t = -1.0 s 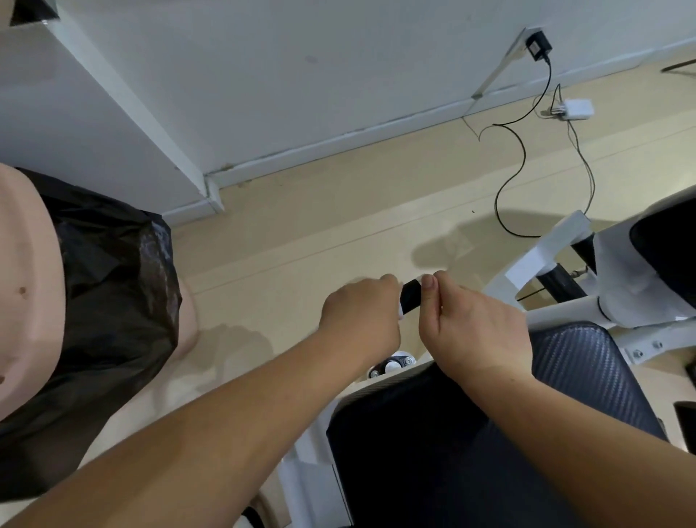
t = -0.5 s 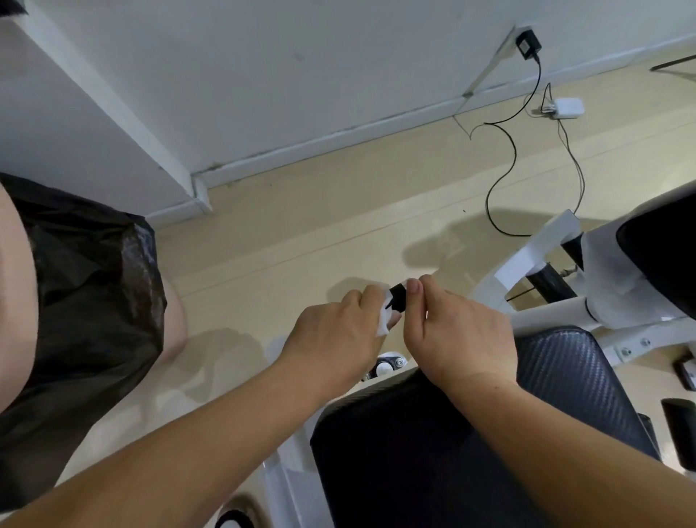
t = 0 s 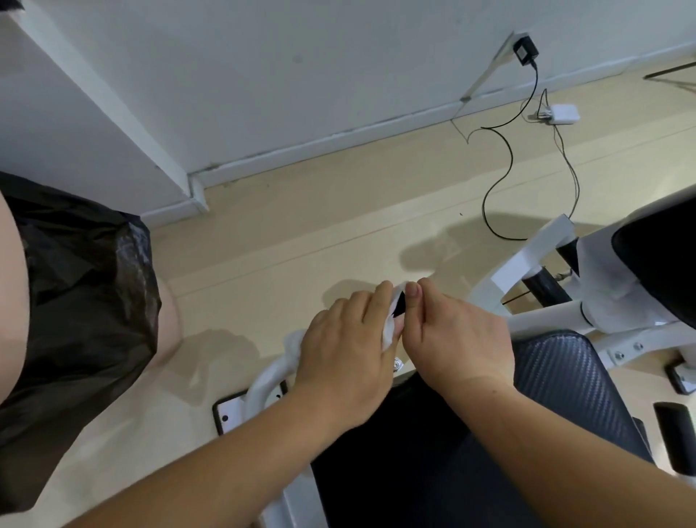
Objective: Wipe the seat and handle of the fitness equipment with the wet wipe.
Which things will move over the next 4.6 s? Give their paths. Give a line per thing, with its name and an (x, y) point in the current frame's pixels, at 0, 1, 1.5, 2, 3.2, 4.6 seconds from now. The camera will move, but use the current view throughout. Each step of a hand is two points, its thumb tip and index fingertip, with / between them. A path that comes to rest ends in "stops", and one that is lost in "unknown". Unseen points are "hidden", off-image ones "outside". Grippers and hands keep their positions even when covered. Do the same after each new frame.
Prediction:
white wet wipe: (389, 318) (388, 281) (413, 270) (422, 297) (389, 340) (399, 242)
left hand: (398, 327)/(395, 296) (400, 268)/(392, 321) (422, 260)/(416, 297) (394, 321)/(426, 292) (420, 262)/(416, 307) (389, 236)/(383, 246)
right hand: (412, 285)/(422, 313) (423, 292)/(440, 316) (431, 291)/(445, 321) (439, 298)/(457, 324) (430, 290)/(443, 319) (430, 294)/(452, 325)

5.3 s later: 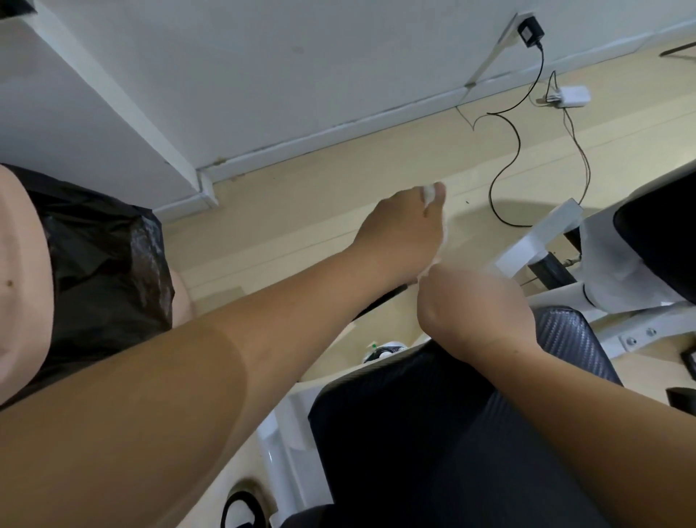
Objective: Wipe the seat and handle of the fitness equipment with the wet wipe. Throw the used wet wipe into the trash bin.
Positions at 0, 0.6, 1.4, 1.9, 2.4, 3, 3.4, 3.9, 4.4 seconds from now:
white wet wipe: (433, 201) (351, 293) hidden hidden hidden hidden outside outside hidden
left hand: (437, 185)/(438, 216) (311, 362)/(332, 325) unknown
right hand: (429, 275)/(443, 296) (439, 285)/(448, 302) unknown

